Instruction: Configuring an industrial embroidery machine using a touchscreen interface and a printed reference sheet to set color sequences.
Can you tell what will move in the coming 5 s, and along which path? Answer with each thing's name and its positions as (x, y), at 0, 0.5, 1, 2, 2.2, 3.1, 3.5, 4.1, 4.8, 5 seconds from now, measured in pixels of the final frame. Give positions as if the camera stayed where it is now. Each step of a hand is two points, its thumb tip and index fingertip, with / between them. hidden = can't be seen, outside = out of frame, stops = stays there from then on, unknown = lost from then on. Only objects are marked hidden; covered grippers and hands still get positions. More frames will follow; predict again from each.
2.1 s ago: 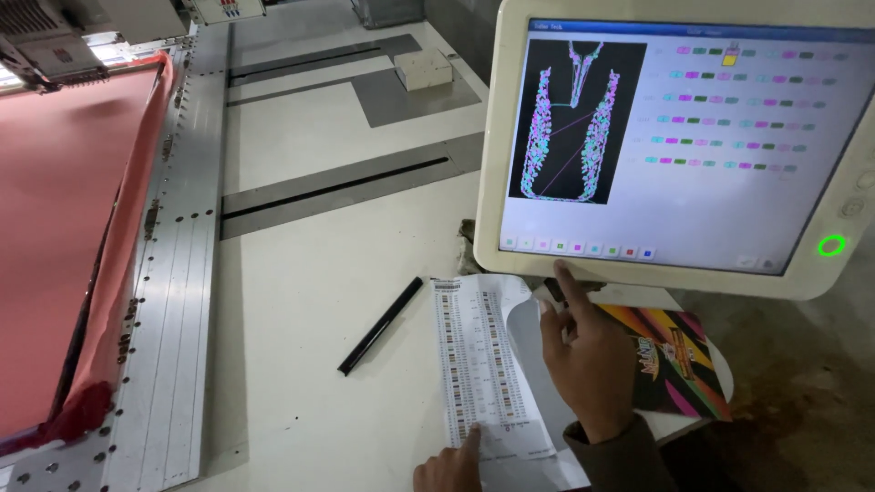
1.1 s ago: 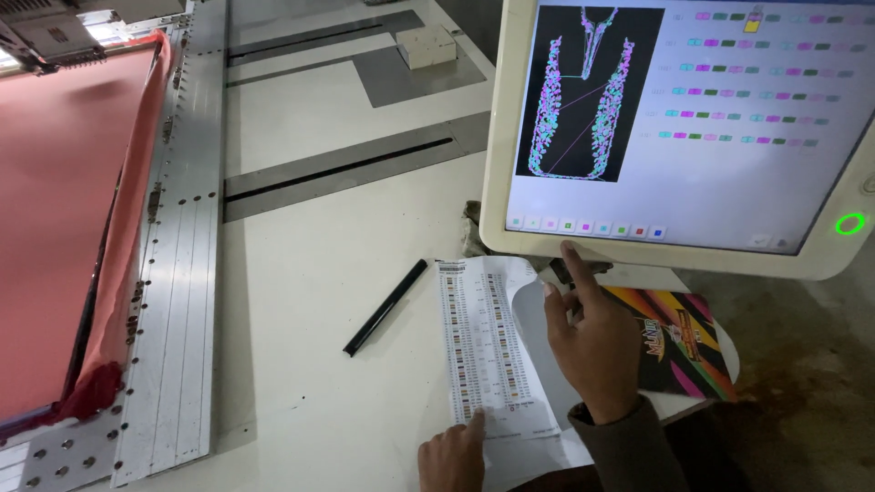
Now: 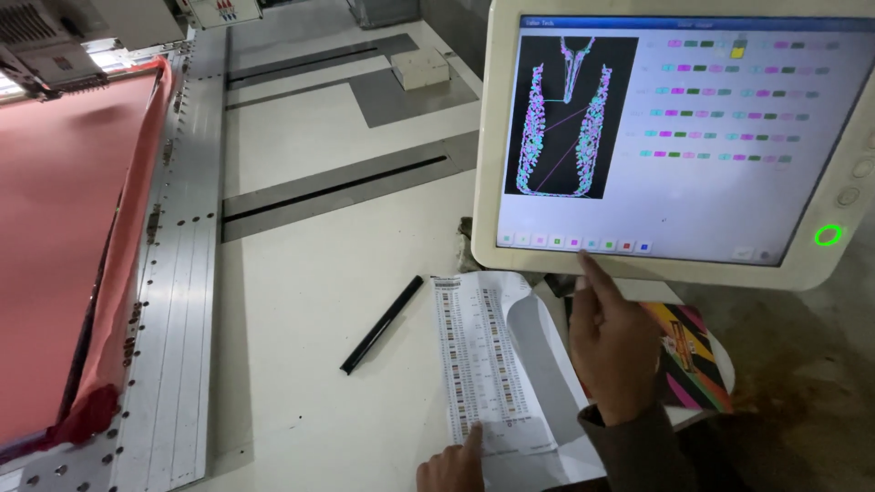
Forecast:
right hand: (583, 286)/(586, 252) (550, 302)/(556, 266) (546, 303)/(556, 265) (554, 303)/(565, 267) (554, 303)/(564, 267) (562, 296)/(559, 264) (560, 296)/(561, 264) (560, 298)/(561, 263) (541, 298)/(543, 262) (542, 299)/(541, 262)

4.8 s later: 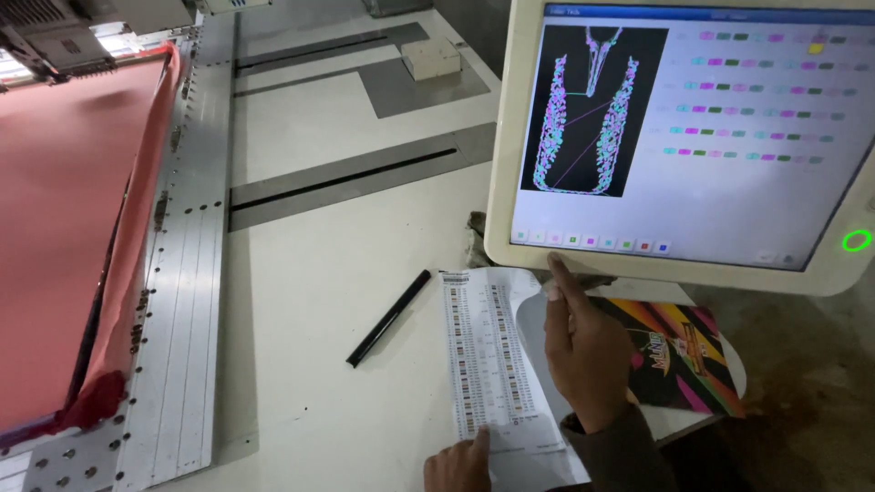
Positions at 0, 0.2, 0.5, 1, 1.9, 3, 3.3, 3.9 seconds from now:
left hand: (491, 465)/(487, 431) (482, 459)/(484, 428) (488, 462)/(486, 429) (484, 461)/(484, 439) (493, 465)/(487, 437) (487, 461)/(485, 437) (487, 462)/(484, 445) (489, 465)/(484, 449)
right hand: (555, 297)/(558, 260) (555, 297)/(555, 260) (555, 300)/(558, 261) (555, 300)/(558, 260) (619, 281)/(615, 250) (569, 297)/(567, 263) (569, 297)/(569, 262) (566, 282)/(567, 249)

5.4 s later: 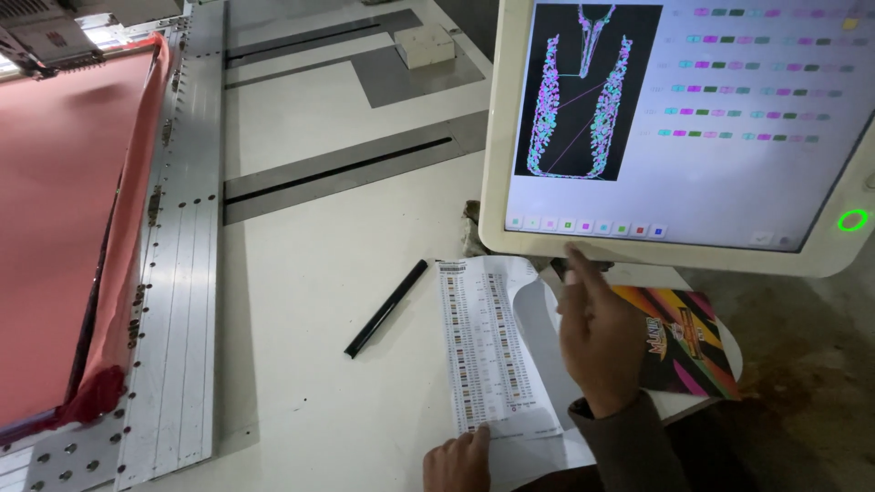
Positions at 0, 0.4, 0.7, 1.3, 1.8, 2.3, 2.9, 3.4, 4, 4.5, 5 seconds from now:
left hand: (487, 455)/(483, 434) (490, 456)/(484, 436) (488, 457)/(484, 434) (487, 456)/(482, 447) (493, 461)/(483, 432) (496, 462)/(485, 434) (489, 464)/(483, 441) (489, 458)/(483, 436) (499, 462)/(483, 447) (494, 455)/(483, 454) (494, 461)/(483, 446)
right hand: (574, 279)/(573, 247) (604, 262)/(606, 230) (568, 280)/(567, 249) (567, 280)/(564, 248) (540, 282)/(538, 249) (541, 283)/(542, 246) (553, 285)/(553, 251) (563, 285)/(560, 253) (586, 273)/(584, 240) (574, 262)/(571, 228) (563, 282)/(565, 247)

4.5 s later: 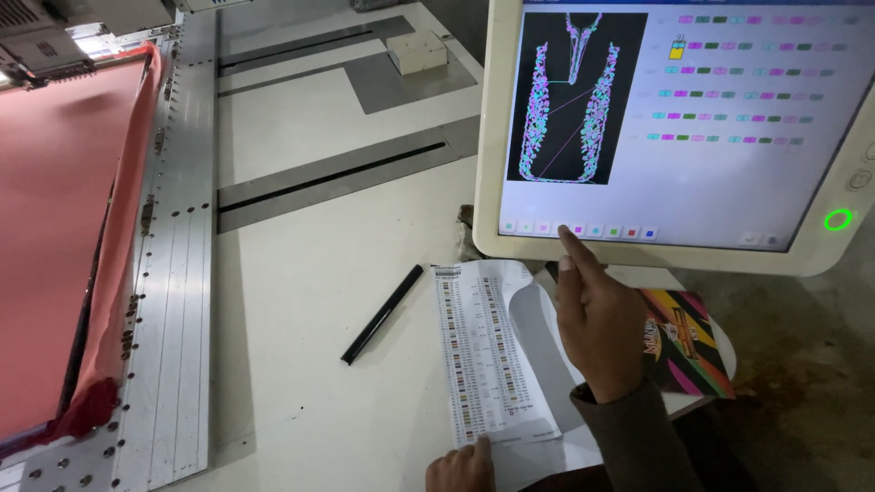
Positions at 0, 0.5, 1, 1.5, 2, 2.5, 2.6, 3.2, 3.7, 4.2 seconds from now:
left hand: (493, 459)/(481, 458) (492, 464)/(481, 450) (487, 462)/(479, 445) (483, 462)/(478, 440) (481, 456)/(476, 443) (480, 453)/(476, 448) (482, 452)/(476, 450) (487, 470)/(479, 446) stops
right hand: (567, 265)/(563, 231) (556, 285)/(558, 249) (556, 286)/(558, 249) (569, 285)/(567, 251) (587, 281)/(584, 250) (591, 277)/(590, 243) (588, 273)/(587, 235) (567, 283)/(565, 252) (566, 285)/(566, 252) (597, 273)/(595, 241)

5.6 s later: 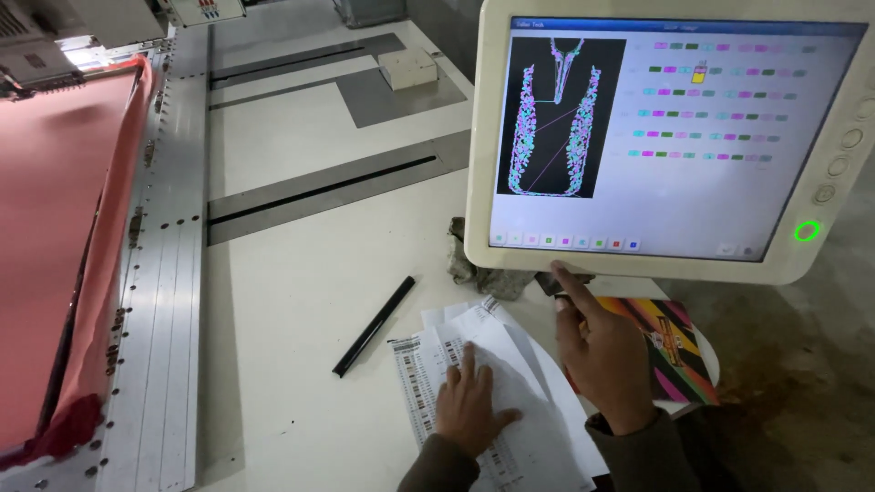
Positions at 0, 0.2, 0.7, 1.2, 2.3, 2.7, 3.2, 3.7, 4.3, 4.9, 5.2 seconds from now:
left hand: (519, 417)/(487, 378) (518, 423)/(488, 380) (513, 433)/(493, 382) stops
right hand: (564, 305)/(559, 264) (565, 309)/(562, 266) (560, 310)/(562, 266) (551, 305)/(550, 273) (538, 293)/(538, 260) (540, 295)/(538, 260) (539, 297)/(538, 260) (567, 288)/(563, 257) stops

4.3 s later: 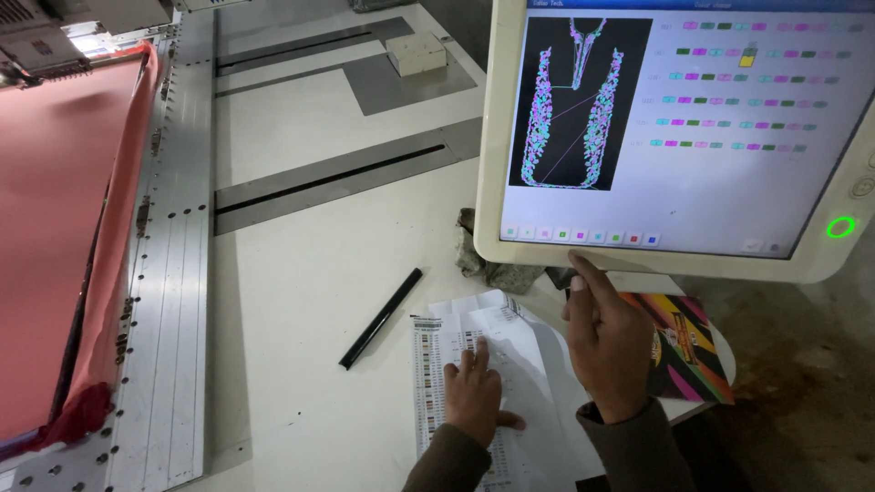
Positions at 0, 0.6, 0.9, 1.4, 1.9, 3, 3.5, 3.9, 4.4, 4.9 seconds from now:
right hand: (580, 285)/(575, 254) (578, 288)/(573, 257) (583, 285)/(578, 255) (584, 285)/(578, 253) (575, 283)/(566, 251) (565, 288)/(565, 254) (569, 290)/(569, 256) (516, 276)/(512, 239) (560, 291)/(558, 255) (560, 292)/(558, 257)

